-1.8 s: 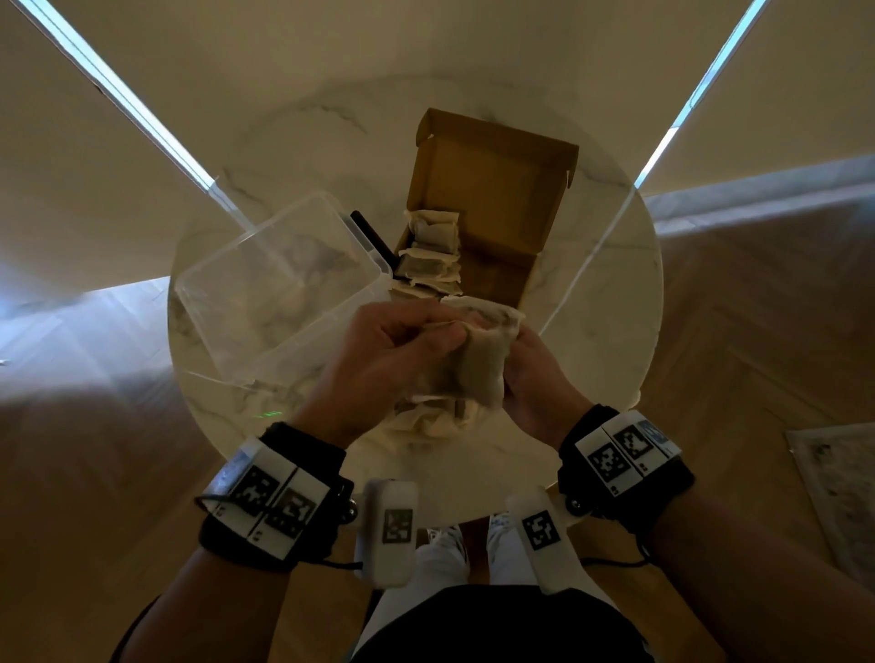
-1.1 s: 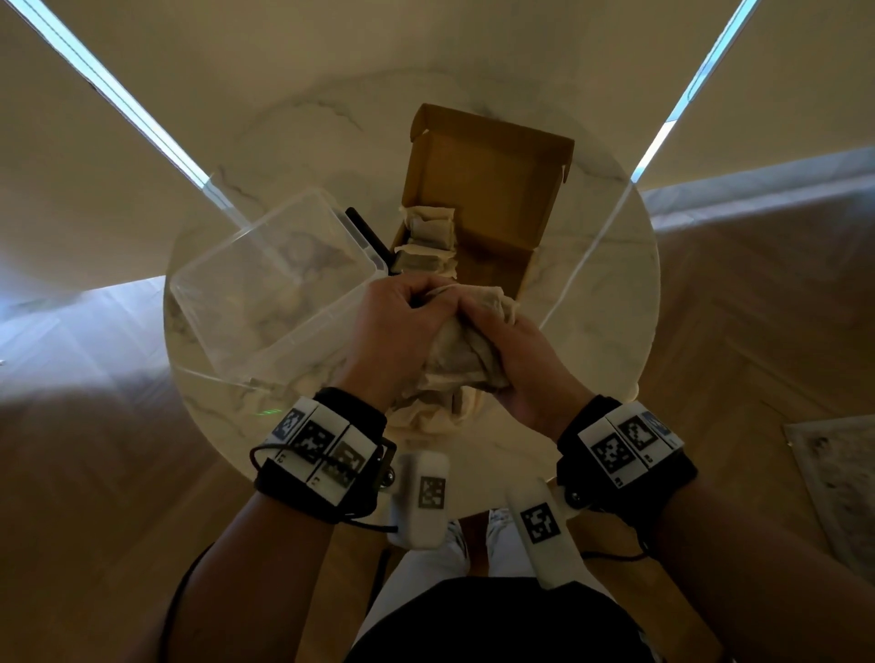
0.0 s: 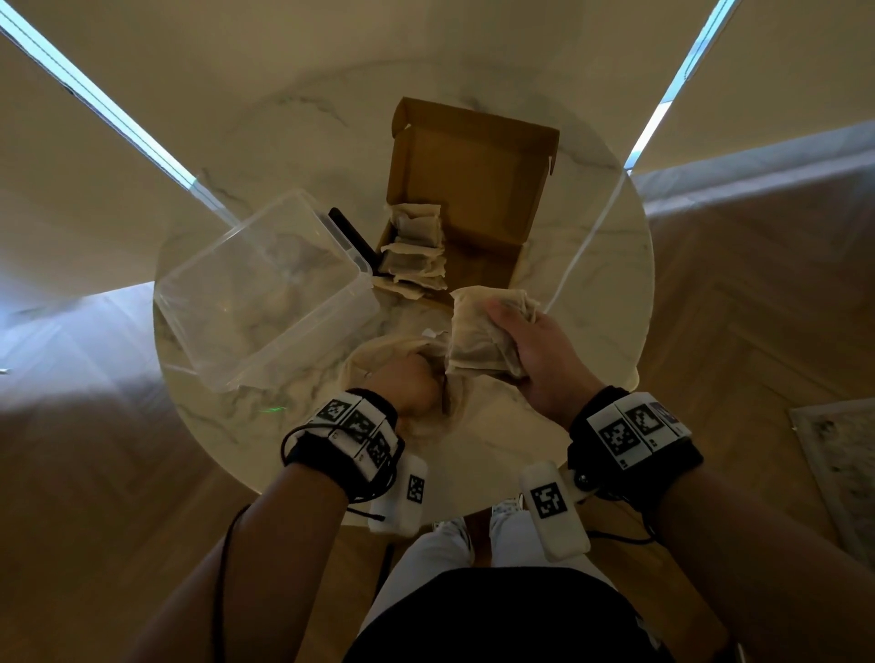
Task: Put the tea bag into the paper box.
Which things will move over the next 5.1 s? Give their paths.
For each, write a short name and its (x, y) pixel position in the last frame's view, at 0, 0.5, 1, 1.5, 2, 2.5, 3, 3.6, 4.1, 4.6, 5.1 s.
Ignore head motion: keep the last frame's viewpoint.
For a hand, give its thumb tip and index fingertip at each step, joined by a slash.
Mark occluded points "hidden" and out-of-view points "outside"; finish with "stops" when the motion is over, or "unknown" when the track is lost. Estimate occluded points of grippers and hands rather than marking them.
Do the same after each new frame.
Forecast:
brown cardboard box: (465, 200) (465, 200) (465, 200) (465, 200) (465, 200) (473, 218) (497, 227) (504, 231) (552, 219) stops
stack of white tea bags: (487, 331) (490, 328) (456, 353) (470, 327) (509, 330) (555, 331) (559, 312) (558, 329) (572, 327) stops
row of white tea bags: (413, 249) (413, 249) (413, 249) (413, 249) (413, 249) (413, 249) (413, 249) (413, 249) (413, 249) (530, 249) (520, 248)
left hand: (437, 383)/(435, 390) (398, 308)/(417, 300) (437, 276)/(450, 250) (468, 357)/(493, 346) (443, 293)/(451, 302) (501, 332)/(493, 340) (508, 260)/(511, 267) (446, 301)/(444, 307) (525, 345)/(512, 325) (537, 298)/(527, 284) (518, 305)/(510, 309)
right hand: (490, 301)/(473, 303) (493, 307)/(477, 301) (459, 312)/(443, 319) (499, 279)/(438, 315) (511, 295)/(492, 304) (564, 302)/(541, 309) (572, 285)/(552, 285) (553, 312)/(548, 309) (573, 306)/(567, 306) (572, 307)/(569, 313) (572, 307)/(570, 314)

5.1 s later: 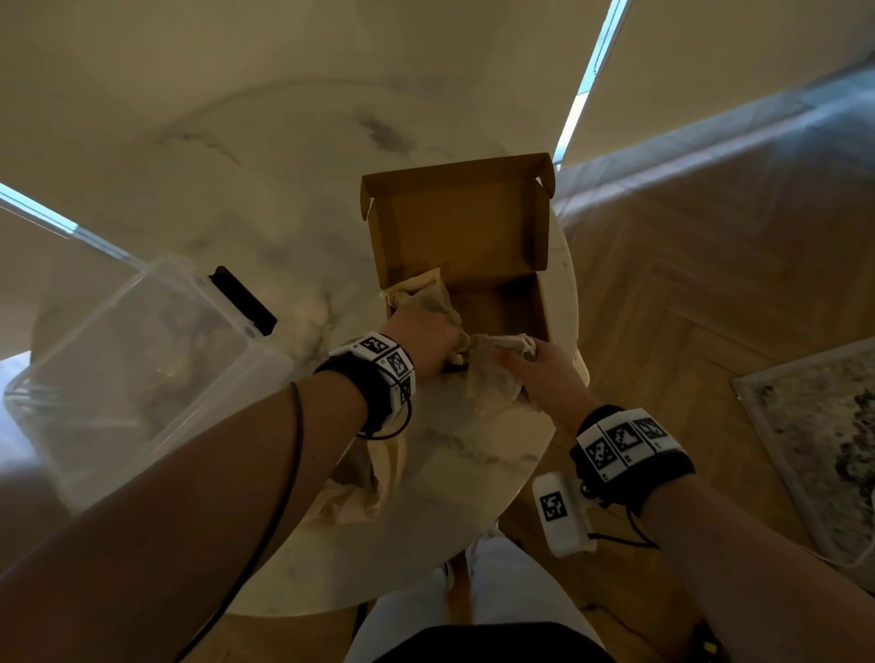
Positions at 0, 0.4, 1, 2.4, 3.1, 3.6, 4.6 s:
stack of white tea bags: (496, 365) (497, 367) (427, 340) (421, 336) (440, 338) (435, 330) (432, 340)
row of white tea bags: (424, 298) (446, 300) (430, 284) (413, 277) (414, 282) (413, 282) (405, 280)
left hand: (440, 347)/(433, 352) (448, 309)/(432, 302) (420, 295)/(431, 292) (429, 347)/(435, 293) (429, 348)/(429, 315) (425, 340)/(422, 314) (405, 360)/(416, 339)
right hand: (493, 346)/(492, 354) (496, 347)/(494, 355) (420, 350)/(414, 323) (408, 352)/(409, 316) (434, 361)/(458, 332) (419, 349)/(444, 351) (433, 361)/(444, 358)

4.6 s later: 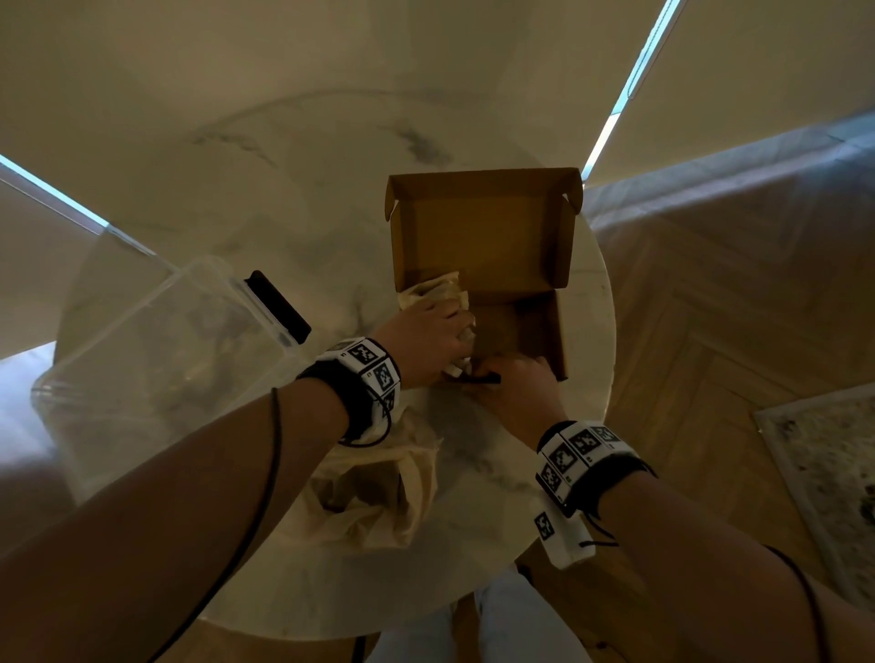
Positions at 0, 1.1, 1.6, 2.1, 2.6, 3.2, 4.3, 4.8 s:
crumpled bag holding tea bags: (366, 489) (366, 489) (350, 487) (362, 478) (359, 475) (376, 481) (374, 450) (376, 454)
stack of white tea bags: (462, 358) (424, 373) stops
left hand: (435, 377)/(446, 356) (360, 349)/(361, 323) (305, 479)/(286, 451) (324, 447)/(325, 470) (275, 434)/(302, 440) (318, 429)/(344, 439) (325, 508)/(328, 481) (350, 496)/(342, 485)
right hand: (464, 380)/(474, 377) (458, 387)/(475, 363) (375, 480)/(387, 429) (370, 426)/(386, 384) (395, 414)/(378, 423) (387, 405)/(385, 436) (399, 488)/(389, 466) (403, 486)/(392, 467)

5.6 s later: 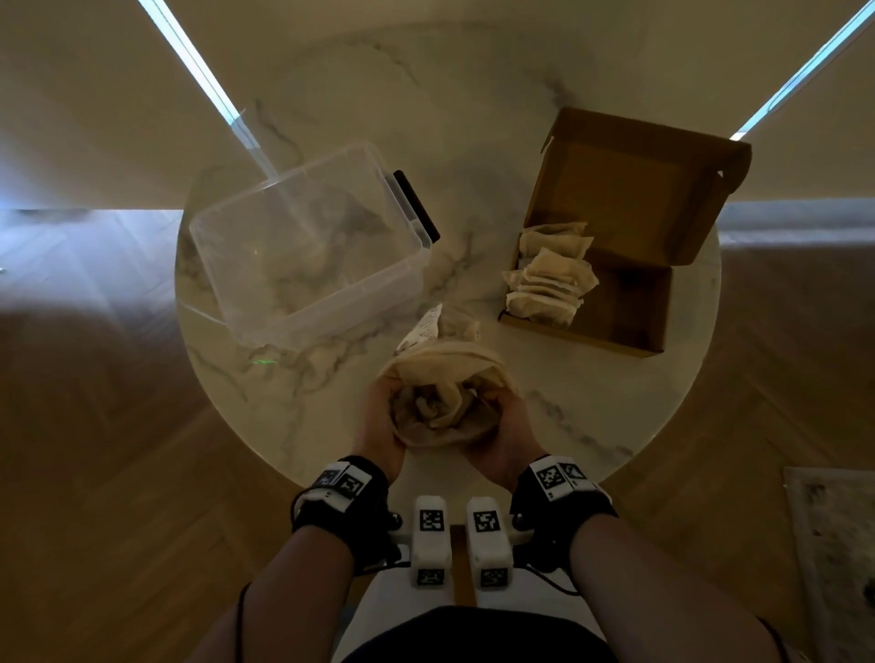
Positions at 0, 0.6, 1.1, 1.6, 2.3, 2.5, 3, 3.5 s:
crumpled bag holding tea bags: (444, 385) (437, 375) (426, 383) (421, 364) (404, 364) (413, 372) (453, 373) (453, 373)
left hand: (409, 375)/(426, 375) (459, 406)/(451, 409) (376, 429)/(375, 432) (454, 400)/(443, 360) (442, 399)/(414, 385) (419, 365)/(416, 374) (422, 357)/(419, 371) (448, 324)/(452, 339)
right hand: (476, 385)/(447, 382) (457, 344)/(453, 307) (498, 314)/(508, 330) (463, 379)/(445, 332) (466, 376)/(462, 331) (459, 375)/(455, 331) (458, 383)/(454, 335) (478, 312)/(472, 329)

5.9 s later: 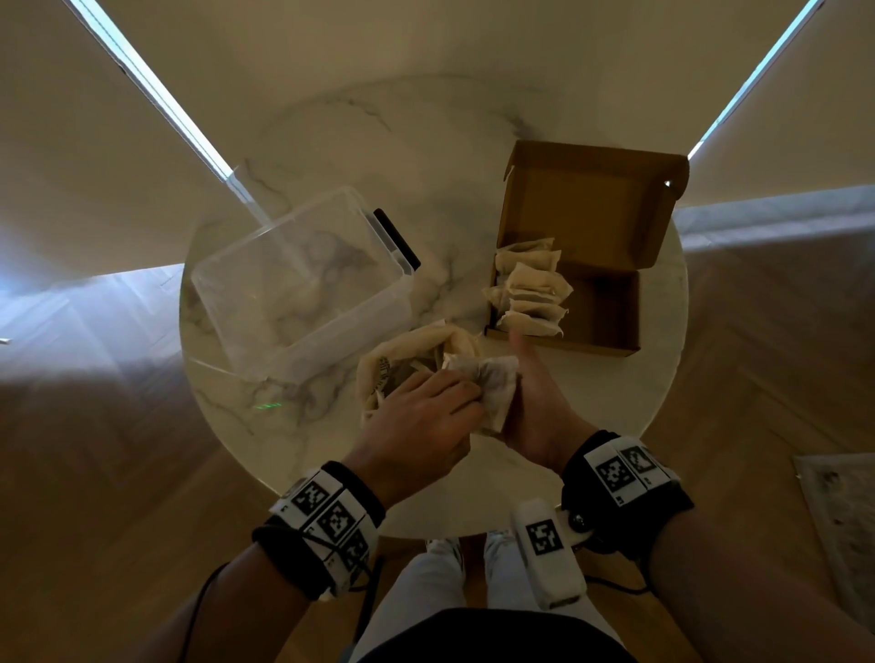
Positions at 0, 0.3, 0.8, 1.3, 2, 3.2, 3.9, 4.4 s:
small bunch of white tea bags: (487, 387) (486, 382) (480, 390) (488, 388) (483, 387) (458, 386) (466, 374) (470, 368)
single white tea bag: hidden hidden hidden hidden (449, 338) (457, 327) (461, 362) (457, 359)
left hand: (469, 428)/(479, 418) (417, 367)/(421, 378) (403, 393)/(412, 394) (417, 370)/(412, 375) (461, 326)/(451, 351) (433, 288)/(434, 306) (443, 336)/(447, 350) (456, 333)/(437, 342)
right hand: (496, 318)/(442, 370) (479, 356)/(460, 359) (471, 361)/(458, 365) (478, 359)/(470, 364) (466, 357)/(452, 364) (477, 342)/(453, 348) (480, 341)/(443, 339) (492, 324)/(448, 334)

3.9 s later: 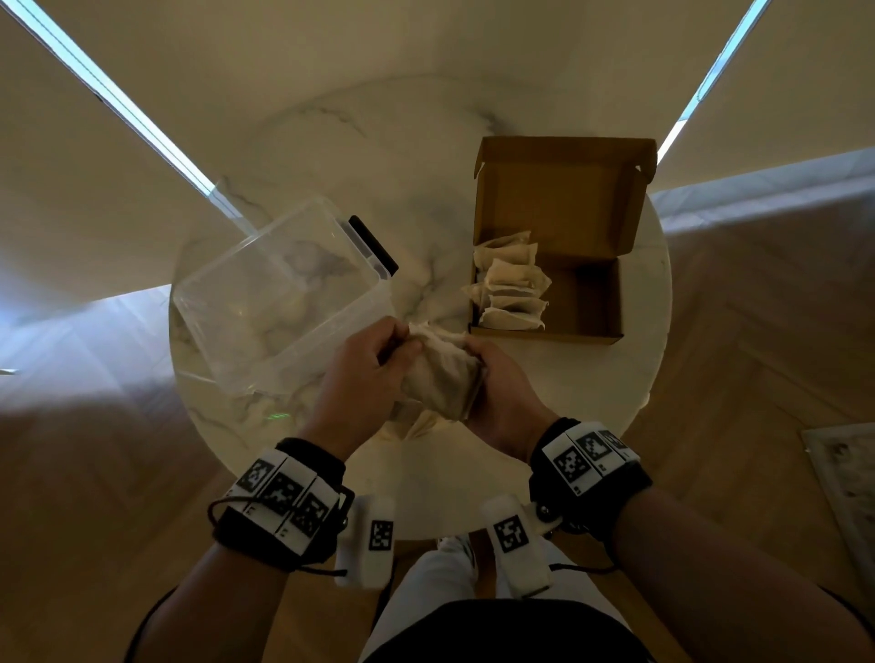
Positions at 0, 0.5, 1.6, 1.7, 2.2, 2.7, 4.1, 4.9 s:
small bunch of white tea bags: (444, 375) (447, 369) (446, 360) (443, 357) (443, 354) (450, 347) (437, 374) (442, 374)
single white tea bag: (435, 364) (434, 360) (426, 349) (419, 344) (360, 293) (421, 342) (433, 341) (432, 316)
left hand: (417, 339)/(420, 353) (430, 335)/(413, 346) (410, 339)/(398, 359) (401, 332)/(392, 351) (347, 289)/(353, 297) (416, 324)/(402, 340) (441, 350)/(448, 329) (435, 311)/(438, 292)
right hand: (457, 341)/(423, 341) (466, 323)/(424, 337) (470, 323)/(437, 328) (466, 322)/(432, 326) (458, 325)/(437, 326) (460, 321)/(433, 323) (463, 313)/(422, 333) (466, 316)/(420, 339)

